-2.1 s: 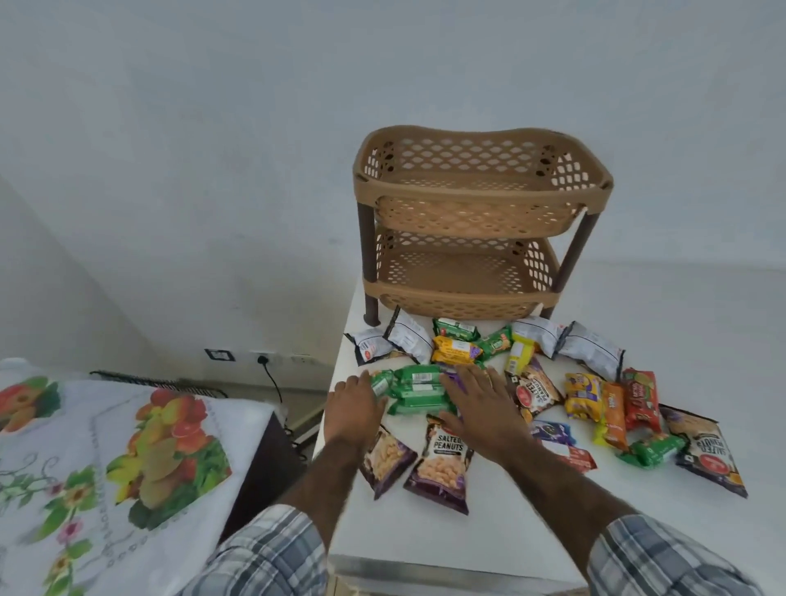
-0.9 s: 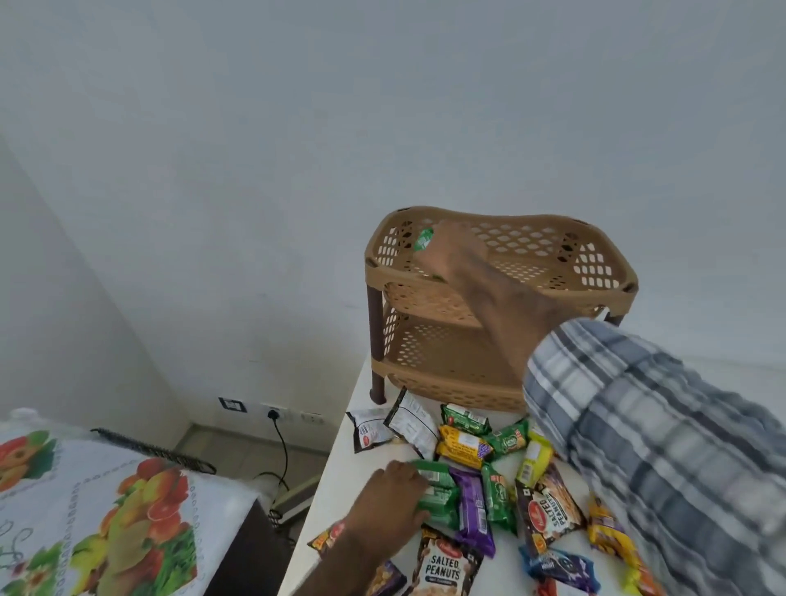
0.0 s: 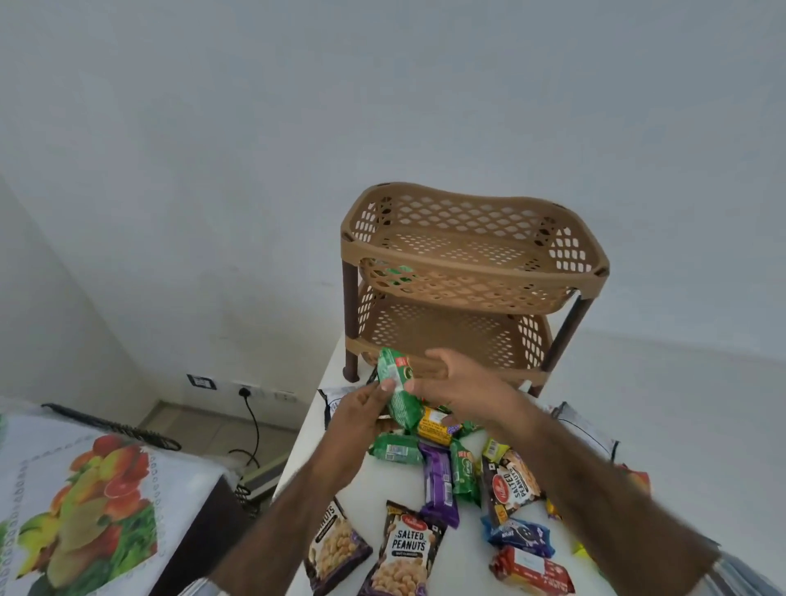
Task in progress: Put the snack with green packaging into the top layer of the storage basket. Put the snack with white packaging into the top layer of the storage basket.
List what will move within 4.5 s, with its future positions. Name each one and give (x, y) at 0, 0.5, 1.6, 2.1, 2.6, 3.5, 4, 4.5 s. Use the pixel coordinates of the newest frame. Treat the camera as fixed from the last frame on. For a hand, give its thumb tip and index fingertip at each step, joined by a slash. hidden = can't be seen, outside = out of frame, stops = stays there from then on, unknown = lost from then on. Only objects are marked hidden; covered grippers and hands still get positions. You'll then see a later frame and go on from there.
green biscuit packet: (399, 387) (422, 223) (404, 240) stops
green biscuit packet: (397, 450) (397, 450) (409, 359) (447, 223) (411, 236) (417, 240) stops
white-backed peanut packet: (389, 403) (389, 403) (389, 403) (389, 403) (394, 401) (417, 384) (466, 208) (442, 250)
white-backed peanut packet: (335, 402) (335, 402) (335, 402) (335, 402) (335, 402) (335, 402) (335, 402) (368, 403)
left hand: (394, 379)/(412, 387) (416, 408)/(418, 408) (405, 347)/(408, 341) (390, 368)/(390, 359) (382, 384)/(373, 378) (394, 370)/(398, 367) (343, 367)/(331, 366) (351, 389)/(333, 405)
right hand: (403, 382)/(420, 355) (412, 236)/(434, 202) (413, 361)/(415, 313) (441, 240)/(455, 216) (408, 243)/(412, 241) (409, 387)/(400, 352) (489, 189)/(497, 189) (460, 257)/(466, 260)

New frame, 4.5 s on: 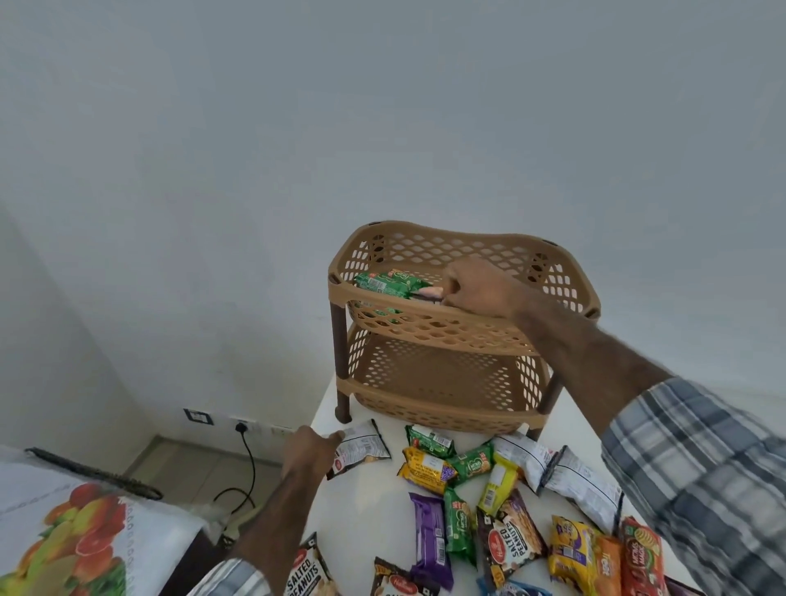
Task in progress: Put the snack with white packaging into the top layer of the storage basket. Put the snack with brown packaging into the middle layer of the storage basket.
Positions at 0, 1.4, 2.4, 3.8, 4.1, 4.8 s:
white-backed peanut packet: (357, 447) (412, 315) (452, 285) stops
brown salted peanuts packet: (308, 573) (308, 573) (308, 573) (372, 450) (396, 359) (390, 377)
brown salted peanuts packet: (403, 582) (403, 582) (403, 582) (403, 582) (403, 582) outside
left hand: (340, 432)/(322, 450) (341, 325)/(339, 309) (370, 460)/(370, 440) (351, 447)/(353, 460) (368, 503)/(360, 504) outside
right hand: (448, 298)/(454, 301) (418, 340)/(416, 309) (485, 260)/(466, 264) (390, 439)/(401, 414) (413, 356)/(419, 345) (428, 408)/(419, 406)

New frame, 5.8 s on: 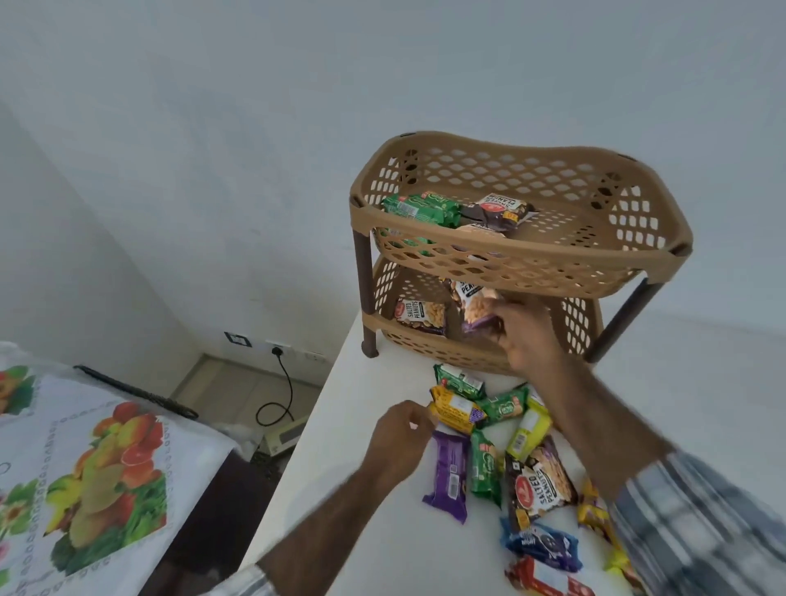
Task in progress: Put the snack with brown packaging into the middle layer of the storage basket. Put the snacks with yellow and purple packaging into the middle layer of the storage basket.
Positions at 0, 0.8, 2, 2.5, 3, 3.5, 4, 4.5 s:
brown salted peanuts packet: (475, 304) (426, 288) stops
yellow and purple biscuit packet: (456, 409) (460, 415) (466, 318) (461, 325) stops
purple biscuit packet: (448, 476) (448, 476) (448, 476) (448, 476) (437, 466) (491, 386) (498, 327) (492, 334)
left hand: (431, 415)/(431, 419) (447, 424)/(448, 386) (427, 433)/(409, 391) (462, 443)/(429, 421) (451, 471)/(418, 418) (472, 384)/(483, 373) (454, 414)/(469, 376) (447, 405)/(460, 375)
right hand: (480, 304)/(486, 300) (467, 306)/(460, 296) (466, 319)/(472, 317) (494, 346)/(486, 341) (489, 473)/(482, 467) (478, 381)/(489, 386) (480, 334)/(509, 320) (512, 314)/(507, 324)

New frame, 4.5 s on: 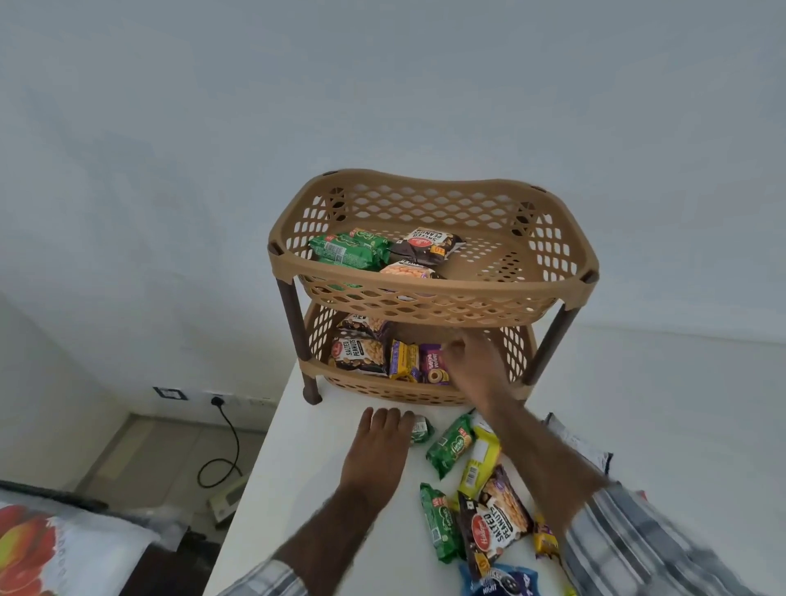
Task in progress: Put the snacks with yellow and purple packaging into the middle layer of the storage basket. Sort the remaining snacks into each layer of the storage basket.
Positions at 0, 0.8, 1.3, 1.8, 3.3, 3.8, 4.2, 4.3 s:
green biscuit packet: (419, 429) (436, 408) (406, 329) (389, 332) (417, 331) stops
brown salted peanuts packet: (494, 520) (494, 520) (494, 520) (494, 520) (438, 392) (445, 359) (450, 337) (451, 333)
left hand: (396, 447)/(407, 413) (403, 449)/(408, 430) (382, 455)/(368, 416) (379, 454)/(366, 418) (431, 399)/(420, 412) unknown
right hand: (449, 346)/(446, 356) (421, 416)/(448, 389) (408, 316)/(418, 327) (384, 320)/(390, 316) (542, 537)/(548, 498) (544, 532)/(542, 490) (534, 528)/(542, 488) (527, 526)/(539, 480)

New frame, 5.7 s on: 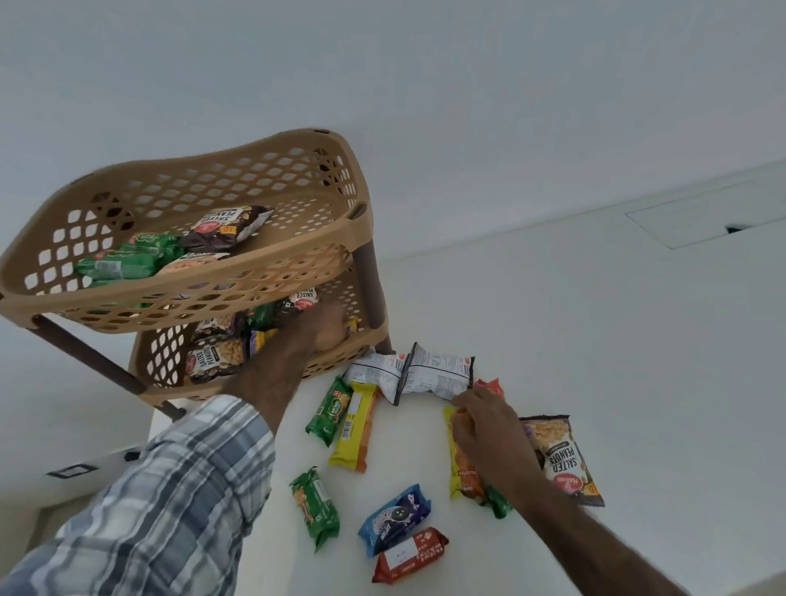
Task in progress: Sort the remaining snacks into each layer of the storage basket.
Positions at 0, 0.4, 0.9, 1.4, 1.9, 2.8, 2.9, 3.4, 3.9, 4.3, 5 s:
long yellow snack packet: (355, 426) (355, 426) (347, 418) (321, 300) (339, 290) (339, 305) stops
green biscuit packet: (330, 409) (330, 409) (312, 407) (313, 398) stops
green biscuit packet: (316, 506) (316, 506) (316, 506) (316, 506) (316, 506) (316, 506) (316, 506) (292, 487) (280, 493) (277, 479) (184, 394)
red and orange biscuit packet: (410, 554) (410, 554) (410, 554) (410, 554) (410, 554) (395, 554) (386, 546) (354, 559) (327, 576) (320, 583) hidden
blue Oreo packet: (394, 520) (394, 520) (394, 520) (394, 520) (394, 520) (373, 511) (363, 502) (341, 506) (312, 513) stops
green biscuit packet: (499, 501) (499, 501) (499, 501) (499, 501) (499, 501) (499, 501) (499, 501) (411, 541) (366, 568) stops
brown salted peanuts packet: (561, 460) (561, 460) (561, 460) (561, 460) (561, 460) (561, 460) (542, 440) (460, 458) (446, 469) stops
left hand: (340, 328)/(338, 330) (369, 434)/(346, 413) (350, 444)/(336, 444) (333, 311)/(311, 305) (349, 286)/(328, 292) (406, 570)/(387, 508) (398, 557)/(377, 502) (335, 528)/(324, 481) (311, 536)/(278, 494) (278, 500)/(266, 482) (169, 479)/(172, 438)
right hand: (457, 416)/(450, 399) (436, 442)/(435, 424) (437, 453)/(436, 436) (439, 454)/(458, 407) (438, 455)/(455, 413) (467, 457)/(478, 424) (528, 457)/(545, 433) (436, 490)/(460, 444) (426, 501)/(436, 458) (354, 514)/(351, 490) (195, 418)/(181, 383)

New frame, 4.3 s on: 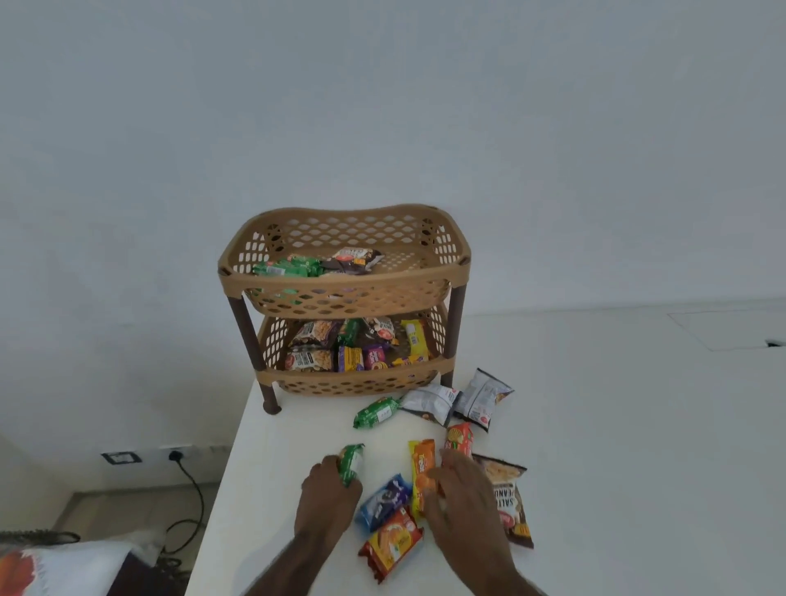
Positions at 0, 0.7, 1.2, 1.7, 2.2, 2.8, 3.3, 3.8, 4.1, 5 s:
green biscuit packet: (351, 465) (351, 350) (317, 237) (308, 253) stops
red and orange biscuit packet: (392, 543) hidden hidden hidden (396, 536) (379, 464) (404, 257) (386, 294) stops
brown salted peanuts packet: (505, 500) (505, 500) (505, 500) (505, 500) (505, 500) (505, 500) (505, 500) (505, 500) (505, 500) (446, 424)
left hand: (353, 479)/(342, 465) (312, 415)/(308, 394) (323, 455)/(320, 456) (330, 493)/(334, 479) (397, 574)/(384, 521) (332, 484)/(335, 452) (337, 496)/(325, 460) (333, 502)/(325, 469) (348, 498)/(343, 469) (465, 413)/(458, 410)
right hand: (427, 491)/(423, 474) (357, 365)/(352, 342) (325, 238)/(330, 225) (314, 223)/(313, 221) (425, 471)/(417, 462) (368, 499)/(379, 455) (379, 239)/(391, 243) (358, 249)/(369, 255) (479, 343)/(475, 344) (441, 442)/(455, 408)

